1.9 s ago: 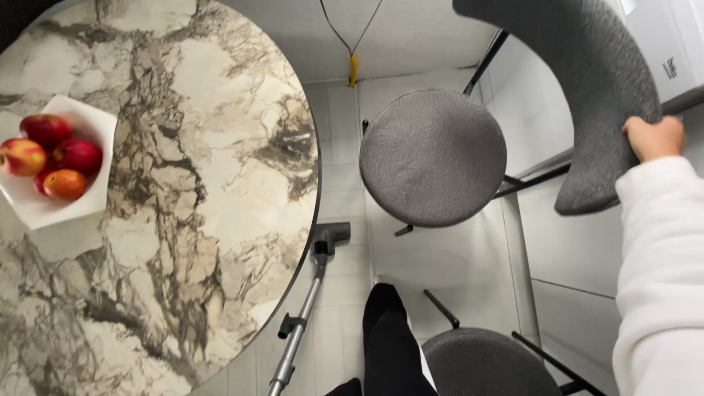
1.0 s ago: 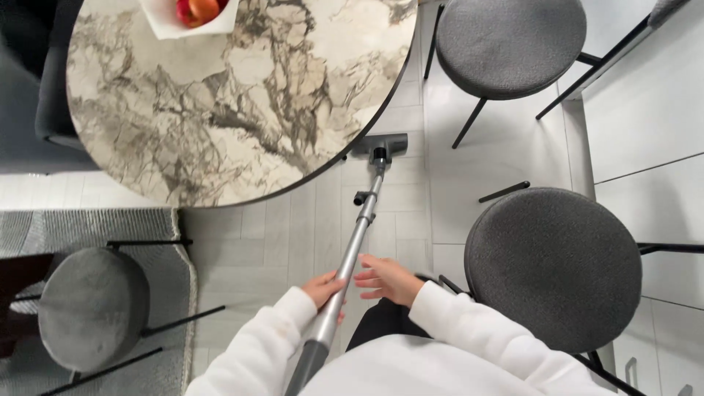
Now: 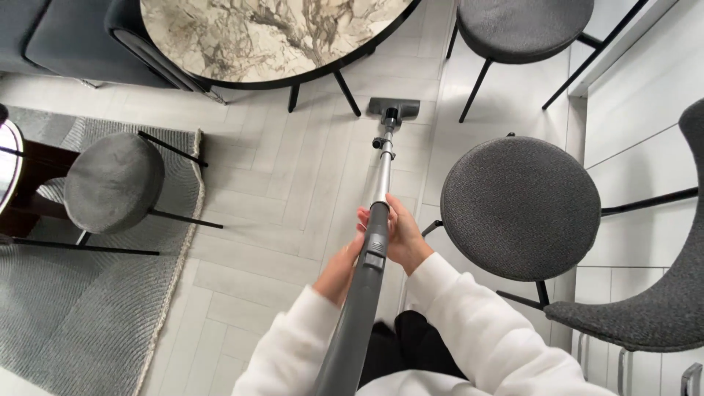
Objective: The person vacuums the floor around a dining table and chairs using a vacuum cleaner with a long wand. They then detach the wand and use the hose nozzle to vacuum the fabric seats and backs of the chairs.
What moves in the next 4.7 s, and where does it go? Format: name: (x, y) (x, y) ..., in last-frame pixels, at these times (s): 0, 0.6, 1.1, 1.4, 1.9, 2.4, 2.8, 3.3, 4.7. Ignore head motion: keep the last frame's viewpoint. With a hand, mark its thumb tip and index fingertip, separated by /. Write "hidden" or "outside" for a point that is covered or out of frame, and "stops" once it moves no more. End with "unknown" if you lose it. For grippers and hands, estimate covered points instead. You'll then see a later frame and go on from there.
metal vacuum wand with floor head: (387, 152) (391, 181) (394, 128) (401, 99) (433, 81) (446, 79) (438, 92) (479, 144) outside
grey vacuum hose with handle nozzle: (361, 303) (399, 317) (428, 224) (418, 165) (535, 115) (550, 129) (492, 177) (492, 274) (426, 62)
left hand: (364, 233)/(379, 232) (415, 277)/(411, 266) (428, 211)/(424, 198) (386, 316)/(363, 291) (350, 232)/(332, 216) (376, 230)/(378, 203) (488, 136)/(469, 145) (526, 259)/(514, 240) (425, 98)/(417, 65)
right hand: (386, 194)/(376, 209) (412, 302)/(389, 298) (433, 205)/(439, 191) (424, 139)/(420, 145) (530, 85)/(540, 100) (545, 114)/(556, 117) (481, 161)/(487, 163) (487, 273)/(497, 242) (414, 54)/(432, 47)

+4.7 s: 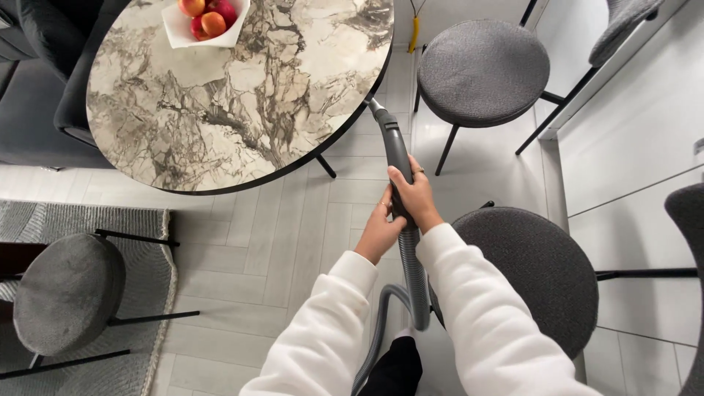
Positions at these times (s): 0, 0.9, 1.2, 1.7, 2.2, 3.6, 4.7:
metal vacuum wand with floor head: (372, 105) (391, 229) (384, 221) (372, 114) (371, 114) outside outside
grey vacuum hose with handle nozzle: (400, 176) (432, 351) (409, 329) (386, 199) (395, 202) outside outside
left hand: (404, 221)/(392, 182) (468, 340)/(438, 298) (432, 317)/(416, 286) (348, 233)/(363, 230) (359, 238)/(368, 238) outside outside
right hand: (387, 167)/(405, 153) (437, 347)/(430, 343) (414, 318)/(403, 322) (384, 184)/(385, 197) (389, 186)/(394, 190) outside outside

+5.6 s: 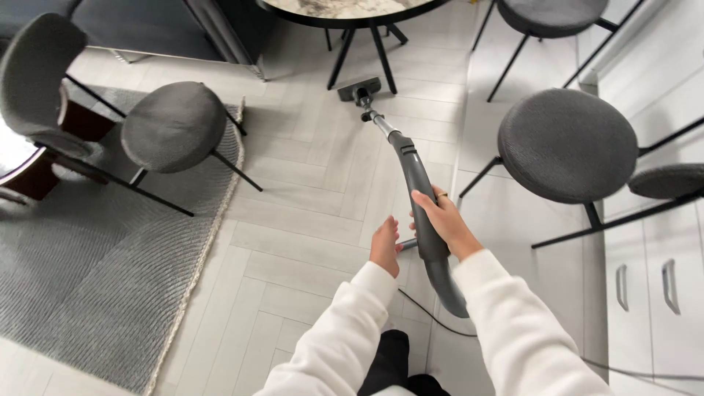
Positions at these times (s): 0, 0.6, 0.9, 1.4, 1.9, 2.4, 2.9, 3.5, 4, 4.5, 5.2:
metal vacuum wand with floor head: (373, 116) (426, 186) (456, 224) (420, 264) (362, 222) (293, 148) (334, 173) (410, 234) (356, 343) outside (274, 338)
grey vacuum hose with handle nozzle: (425, 209) (530, 313) (604, 373) outside (472, 308) (373, 209) (446, 240) (632, 290) (562, 271) (484, 309) (434, 313)
left hand: (391, 216)/(396, 223) (418, 220)/(428, 225) (485, 218)/(489, 232) (468, 258)/(470, 262) (392, 245)/(396, 248) (344, 225)/(347, 223) (343, 186)/(355, 194) (452, 215)/(448, 221) (373, 274)/(375, 279) (349, 363)/(354, 368) (303, 291)/(308, 292)
right hand: (411, 192)/(416, 189) (521, 308)/(519, 320) outside/(610, 386) outside (460, 307)/(451, 286) (358, 199)/(361, 193) (431, 255)/(429, 226) outside/(669, 287) (671, 315)/(593, 276) (584, 331)/(514, 318) (491, 388)/(440, 349)

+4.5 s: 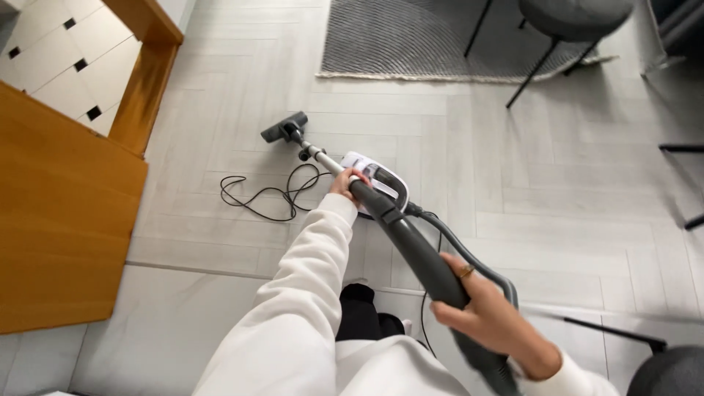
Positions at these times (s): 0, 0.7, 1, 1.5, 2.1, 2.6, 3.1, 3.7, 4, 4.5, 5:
metal vacuum wand with floor head: (315, 153) (381, 90) (382, 74) (381, 79) (366, 107) (306, 112) (298, 110) (301, 144) (297, 154) (299, 154) (289, 154)
grey vacuum hose with handle nozzle: (427, 264) (416, 216) (412, 194) (417, 195) (423, 245) (392, 231) (375, 225) (396, 180) (380, 178) (410, 194) (474, 221)
left hand: (360, 173)/(356, 177) (409, 128)/(408, 135) (408, 116)/(413, 121) (413, 116)/(417, 121) (391, 141)/(405, 152) (352, 143)/(348, 150) (337, 161)/(334, 163) (321, 221)/(314, 230) (319, 237)/(307, 242) (322, 232)/(320, 232) (417, 210)/(417, 206)
right hand: (437, 309)/(434, 258) (384, 215)/(402, 185) (381, 173)/(396, 161) (386, 176)/(403, 163) (407, 284)/(428, 229) (372, 241)/(376, 236) (408, 255)/(386, 221) (387, 189)/(402, 173) (369, 188)/(386, 173) (399, 202)/(417, 197) (455, 241)/(495, 225)

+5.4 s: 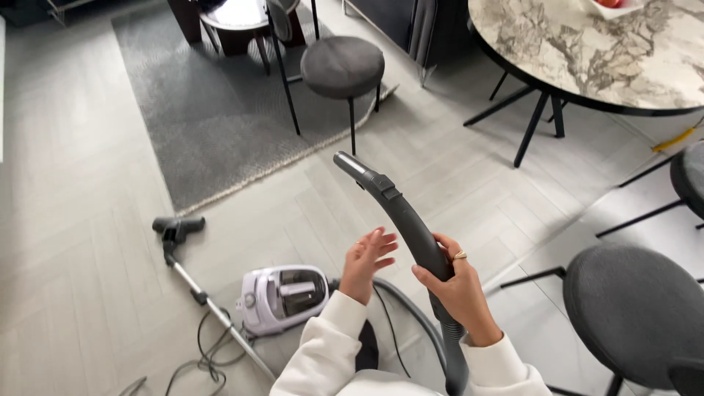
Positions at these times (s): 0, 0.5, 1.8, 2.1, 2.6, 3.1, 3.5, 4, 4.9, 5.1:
grey vacuum hose with handle nozzle: (418, 240) (376, 127) outside outside outside (334, 1) outside (318, 31) (347, 31) (361, 9)
left hand: (378, 231)/(386, 230) (368, 110)/(367, 109) outside outside (278, 11)/(276, 5) outside (284, 11)/outside (281, 3)/outside stops
right hand: (416, 270)/(427, 239) (370, 151)/(388, 128) outside outside outside (336, 3)/(345, 4) (350, 2)/outside (314, 35)/(324, 33) (344, 34)/(353, 30) (354, 15)/(367, 5)

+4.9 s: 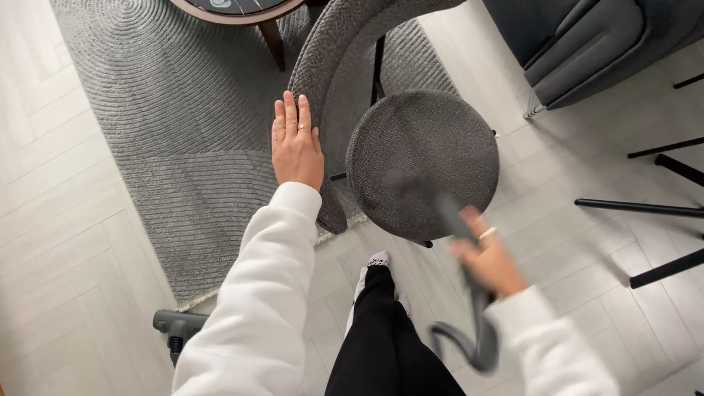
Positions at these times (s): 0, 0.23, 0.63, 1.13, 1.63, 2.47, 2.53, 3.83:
grey vacuum hose with handle nozzle: (456, 220) (488, 137) (426, 245) (412, 214) (526, 242) (519, 220) (532, 199) (508, 251)
left hand: (315, 129)/(304, 98) (314, 129)/(302, 97) (318, 119)/(308, 88) (318, 122)/(296, 83) (323, 124)/(299, 84) (325, 120)/(303, 83) (328, 123)/(306, 86) (336, 122)/(341, 112)
right hand: (453, 243)/(467, 208) (471, 154)/(501, 123) (418, 273)/(433, 234) (406, 250)/(425, 214) (517, 238)/(528, 222) (499, 225)/(532, 208) (509, 203)/(547, 186) (498, 258)/(527, 238)

